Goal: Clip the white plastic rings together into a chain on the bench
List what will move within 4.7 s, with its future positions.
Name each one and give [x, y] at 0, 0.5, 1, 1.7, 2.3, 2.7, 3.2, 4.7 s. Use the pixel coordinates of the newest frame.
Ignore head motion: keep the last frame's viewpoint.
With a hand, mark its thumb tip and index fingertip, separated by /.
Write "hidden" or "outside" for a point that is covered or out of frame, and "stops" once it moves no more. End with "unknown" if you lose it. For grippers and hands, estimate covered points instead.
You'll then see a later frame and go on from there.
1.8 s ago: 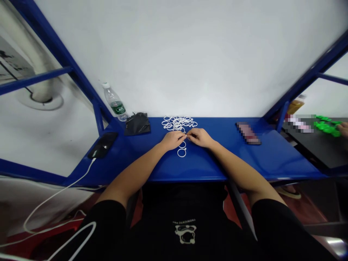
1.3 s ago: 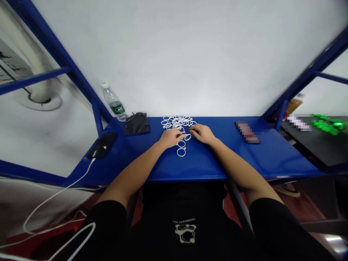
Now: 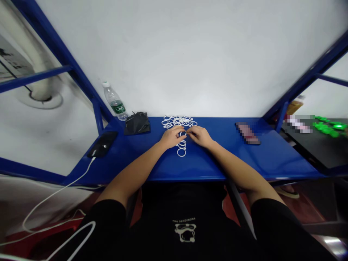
white plastic ring: [184, 133] [182, 134] [186, 143] hidden hidden hidden hidden hidden
white plastic ring: [194, 124] [194, 124] [194, 126] [186, 134] [192, 140] [186, 138] stops
left hand: [184, 137]/[185, 132] [184, 137]/[184, 136] [186, 138]/[186, 137] [184, 136]/[183, 138] [182, 133]/[182, 133] [182, 134]/[183, 134] [183, 136]/[184, 133] [175, 131]/[178, 126]
right hand: [188, 133]/[186, 134] [187, 135]/[183, 135] [195, 131]/[191, 127] [186, 135]/[184, 136] [191, 134]/[190, 135] [190, 134]/[188, 133] [190, 132]/[188, 131] [190, 134]/[189, 135]

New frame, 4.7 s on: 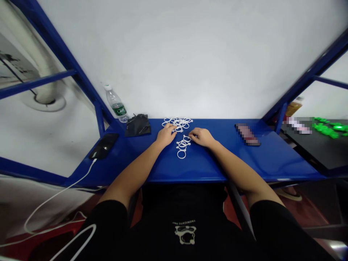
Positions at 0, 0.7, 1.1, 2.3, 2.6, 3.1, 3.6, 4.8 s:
white plastic ring: [175, 129] [182, 130] [186, 134] [186, 132] [186, 134] [187, 134] [187, 137] hidden
white plastic ring: hidden hidden hidden hidden hidden hidden [170, 128] [186, 134]
left hand: [176, 132]/[178, 127] [180, 132]/[185, 127] [185, 135]/[186, 133] [183, 132]/[187, 129] [185, 133]/[188, 132] [185, 134]/[188, 133] [172, 131]/[172, 127] [185, 134]/[186, 134]
right hand: [190, 136]/[189, 136] [188, 134]/[186, 130] [187, 135]/[185, 134] [188, 134]/[187, 131] [188, 134]/[186, 133] [188, 135]/[188, 135] [191, 133]/[191, 134] [188, 135]/[185, 134]

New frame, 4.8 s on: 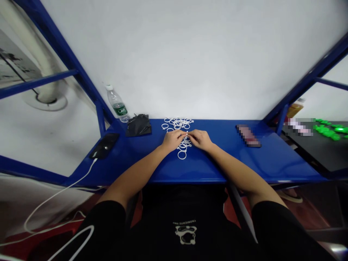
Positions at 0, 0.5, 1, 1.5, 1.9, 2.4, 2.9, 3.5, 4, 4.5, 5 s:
white plastic ring: [165, 126] [166, 125] [167, 124] [186, 133] [186, 133] [187, 134] [187, 136] hidden hidden hidden hidden
white plastic ring: hidden hidden hidden hidden hidden hidden hidden [174, 129] [173, 131] [186, 131] [187, 133]
left hand: [186, 134]/[187, 134] [179, 129]/[179, 127] [167, 125]/[169, 124] [183, 134]/[184, 134] [185, 135]/[185, 134] [186, 134]/[186, 135] [185, 134]/[186, 135] [175, 130]/[175, 128] [173, 135]/[172, 134] [180, 132]/[182, 130] [185, 134]/[186, 131]

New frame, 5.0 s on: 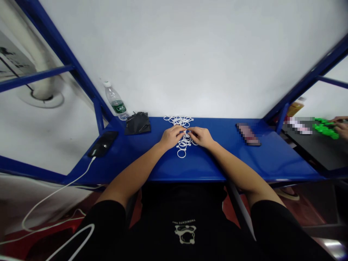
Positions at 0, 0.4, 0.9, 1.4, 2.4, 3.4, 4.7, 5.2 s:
left hand: [185, 132]/[186, 130] [185, 133]/[186, 131] [186, 134]/[186, 135] [186, 134]/[186, 134] [187, 136]/[187, 137] [181, 130]/[184, 124] [181, 130]/[182, 124] [177, 131]/[179, 131]

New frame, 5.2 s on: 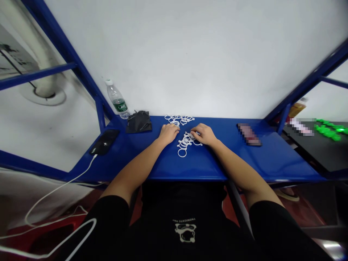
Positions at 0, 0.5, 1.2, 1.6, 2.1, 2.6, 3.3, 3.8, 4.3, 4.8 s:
white plastic ring: [177, 125] [178, 128] [178, 128] [187, 130] [188, 132] [192, 132] hidden hidden hidden hidden
white plastic ring: hidden hidden hidden hidden hidden [177, 130] [178, 128] [187, 131] [188, 132] [192, 133]
left hand: [178, 131]/[179, 130] [178, 131]/[180, 130] [178, 128]/[179, 129] [188, 134]/[187, 134] [187, 132]/[187, 133] [177, 130]/[180, 125] [174, 129]/[175, 129] [186, 131]/[187, 131] [187, 131]/[187, 132] [183, 129]/[184, 129]

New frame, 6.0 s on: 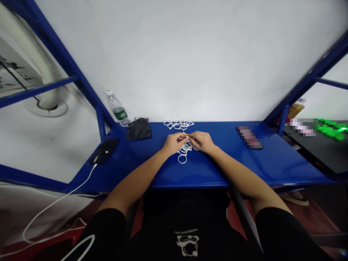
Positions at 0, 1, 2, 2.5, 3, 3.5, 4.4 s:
white plastic ring: hidden hidden [174, 130] [187, 135] [187, 135] hidden hidden
white plastic ring: hidden hidden hidden hidden hidden [177, 128] [178, 139]
left hand: [188, 139]/[187, 136] [186, 136]/[188, 137] [174, 132]/[176, 130] [187, 137]/[188, 136] [186, 136]/[186, 136] [182, 133]/[182, 127] [178, 133]/[179, 131]
right hand: [189, 139]/[187, 137] [189, 138]/[189, 138] [193, 135]/[192, 136] [189, 138]/[186, 136] [189, 137]/[187, 135] [186, 145]/[181, 137] [188, 138]/[186, 136]

